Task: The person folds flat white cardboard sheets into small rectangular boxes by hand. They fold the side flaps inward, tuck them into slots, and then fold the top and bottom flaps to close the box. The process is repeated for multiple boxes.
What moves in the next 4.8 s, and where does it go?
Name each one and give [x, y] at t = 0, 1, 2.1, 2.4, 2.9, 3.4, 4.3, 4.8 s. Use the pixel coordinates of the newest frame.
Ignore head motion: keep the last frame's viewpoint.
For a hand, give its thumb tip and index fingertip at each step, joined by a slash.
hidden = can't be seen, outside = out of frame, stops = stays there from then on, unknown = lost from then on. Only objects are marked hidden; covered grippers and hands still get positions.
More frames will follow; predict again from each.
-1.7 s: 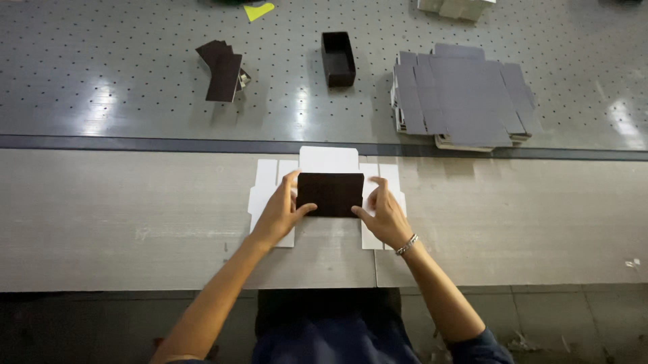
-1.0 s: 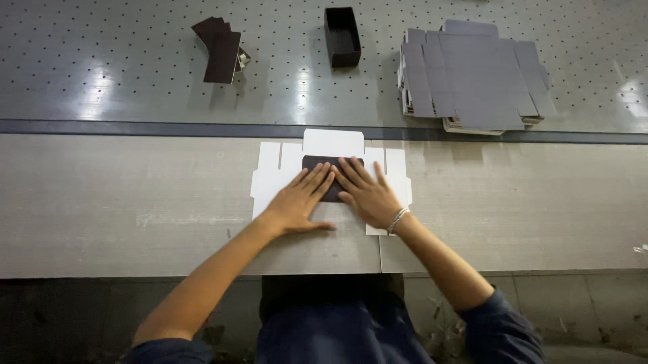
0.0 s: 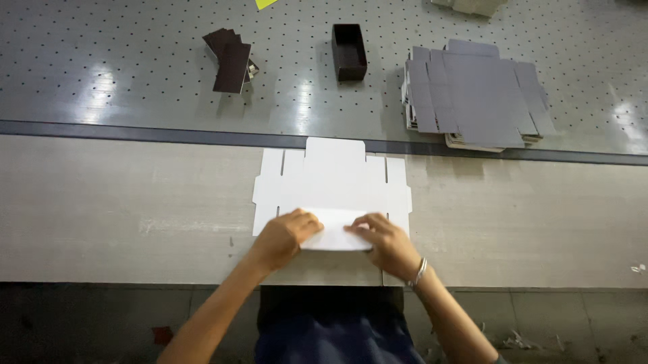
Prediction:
left hand: [302, 233]/[316, 234] [312, 234]/[339, 211] [339, 269]/[337, 213] [353, 264]/[344, 210] [333, 225]/[334, 213] [337, 212]/[336, 197] [332, 221]/[333, 190] [329, 224]/[336, 221]
right hand: [361, 241]/[350, 234] [346, 221]/[341, 192] [359, 220]/[352, 196] [357, 223]/[348, 200] [353, 225]/[348, 214] [343, 204]/[338, 186] [335, 210]/[333, 183] [372, 178]/[376, 163]

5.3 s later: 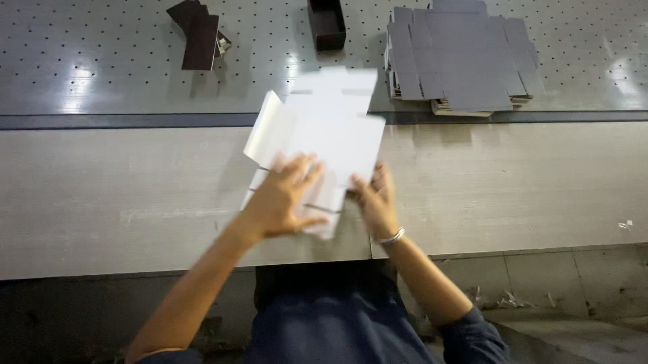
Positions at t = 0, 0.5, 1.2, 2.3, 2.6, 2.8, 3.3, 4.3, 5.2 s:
white and dark brown cardboard box blank: [322, 150] [318, 158] [318, 158] [321, 171] [321, 171] [320, 170] [321, 161] stops
left hand: [324, 224]/[323, 167] [288, 188]/[310, 177] [288, 186]/[303, 171] [328, 226]/[325, 161] [332, 226]/[322, 160] [327, 192]/[311, 144] [310, 215]/[311, 199] [316, 193]/[327, 174] [342, 237]/[335, 172]
right hand: [354, 174]/[363, 161] [350, 210]/[365, 174] [368, 192]/[348, 169] [327, 176]/[318, 153] [337, 180]/[328, 155] [332, 176]/[341, 139] [365, 209]/[341, 200] [340, 185]/[342, 165] [338, 194]/[334, 166]

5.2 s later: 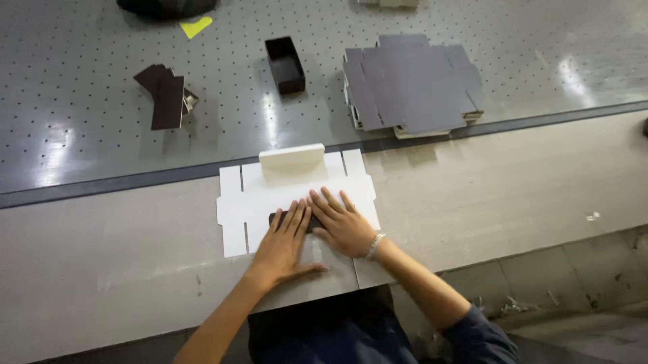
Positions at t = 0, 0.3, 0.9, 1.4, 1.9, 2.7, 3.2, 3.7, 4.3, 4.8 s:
white and dark brown cardboard box blank: [297, 199] [295, 195] [301, 198] [303, 197] [301, 200] [284, 210] [292, 185] [288, 199] [294, 213] [289, 182]
left hand: [327, 271]/[311, 207] [332, 268]/[315, 206] [295, 232]/[294, 215] [293, 207]/[297, 192] [304, 208]/[295, 178] [292, 250]/[300, 244] [310, 260]/[294, 207] [255, 272]/[265, 273] [250, 275]/[250, 295] [283, 232]/[296, 206]
right hand: [317, 228]/[310, 201] [393, 170]/[396, 152] [307, 241]/[313, 213] [309, 198]/[310, 185] [315, 201]/[306, 179] [304, 185]/[311, 179] [317, 213]/[332, 193] [360, 175]/[358, 172] [347, 188]/[351, 166] [318, 228]/[317, 220]

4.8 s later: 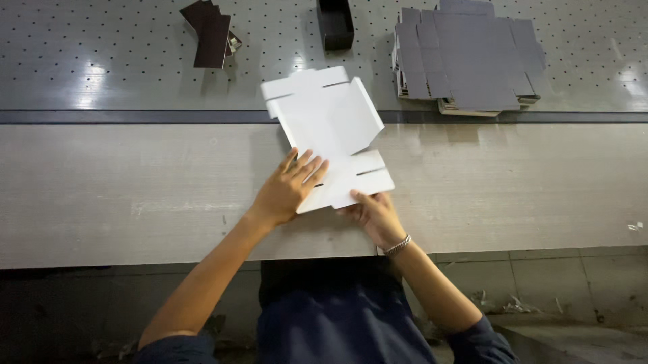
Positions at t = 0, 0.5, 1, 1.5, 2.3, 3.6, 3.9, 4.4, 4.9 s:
white and dark brown cardboard box blank: [327, 139] [319, 142] [326, 156] [325, 155] [323, 140] [325, 136] [327, 136] [325, 137] [332, 159]
left hand: [313, 189]/[330, 164] [294, 196]/[315, 181] [301, 174]/[287, 178] [335, 215]/[329, 165] [311, 195]/[314, 193] [325, 171]/[316, 171] [325, 160]/[318, 144] [327, 168]/[330, 142] [318, 195]/[323, 193]
right hand: [350, 189]/[349, 182] [370, 197]/[343, 175] [352, 163]/[362, 127] [335, 174]/[328, 145] [340, 195]/[339, 189] [339, 168]/[340, 168] [329, 154]/[324, 133] [337, 166]/[333, 137] [364, 157]/[363, 145]

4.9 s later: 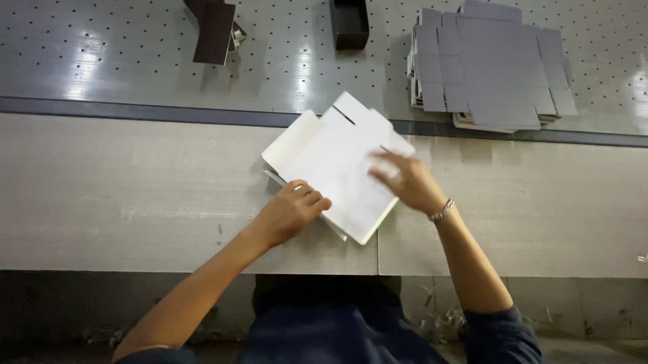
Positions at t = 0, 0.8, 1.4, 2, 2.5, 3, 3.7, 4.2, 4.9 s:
white and dark brown cardboard box blank: [336, 172] [324, 183] [326, 179] [318, 142] [289, 173] [294, 174] [294, 171] [300, 170] [305, 152]
left hand: [319, 209]/[324, 207] [288, 228]/[291, 208] [284, 197]/[259, 179] [265, 180]/[261, 174] [354, 247]/[354, 255] [331, 175]/[336, 164] [259, 188]/[257, 169] [255, 238]/[259, 218] [296, 235]/[295, 210]
right hand: [371, 174]/[370, 160] [313, 229]/[295, 203] [287, 199]/[291, 171] [301, 235]/[302, 215] [342, 188]/[337, 184] [353, 176]/[345, 170] [339, 164]/[344, 136] [343, 160]/[348, 140] [321, 241]/[313, 210]

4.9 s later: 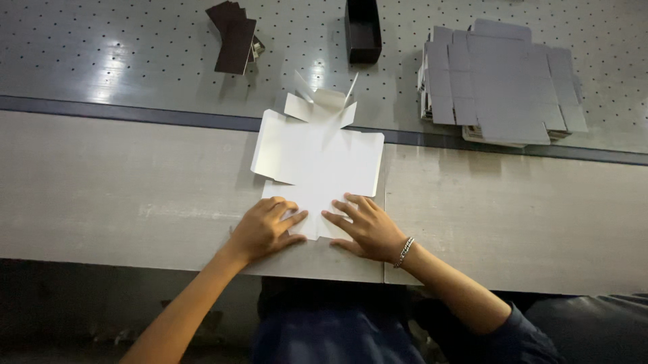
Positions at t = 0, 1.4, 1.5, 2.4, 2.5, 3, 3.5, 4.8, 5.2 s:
white and dark brown cardboard box blank: [319, 159] [321, 161] [326, 169] [339, 190] [340, 188] [344, 183] [343, 184] [336, 162] [337, 158]
left hand: [307, 238]/[306, 214] [317, 246]/[318, 228] [324, 257]/[326, 236] [294, 235]/[314, 201] [293, 231]/[310, 206] [326, 198]/[331, 188] [342, 218]/[348, 189] [322, 215]/[325, 218] [329, 224]/[338, 201]
right hand: [330, 245]/[325, 214] [331, 250]/[329, 216] [335, 253]/[333, 220] [365, 224]/[359, 201] [365, 227]/[361, 203] [366, 205]/[358, 187] [348, 209]/[345, 179] [359, 220]/[356, 215] [343, 211]/[343, 196]

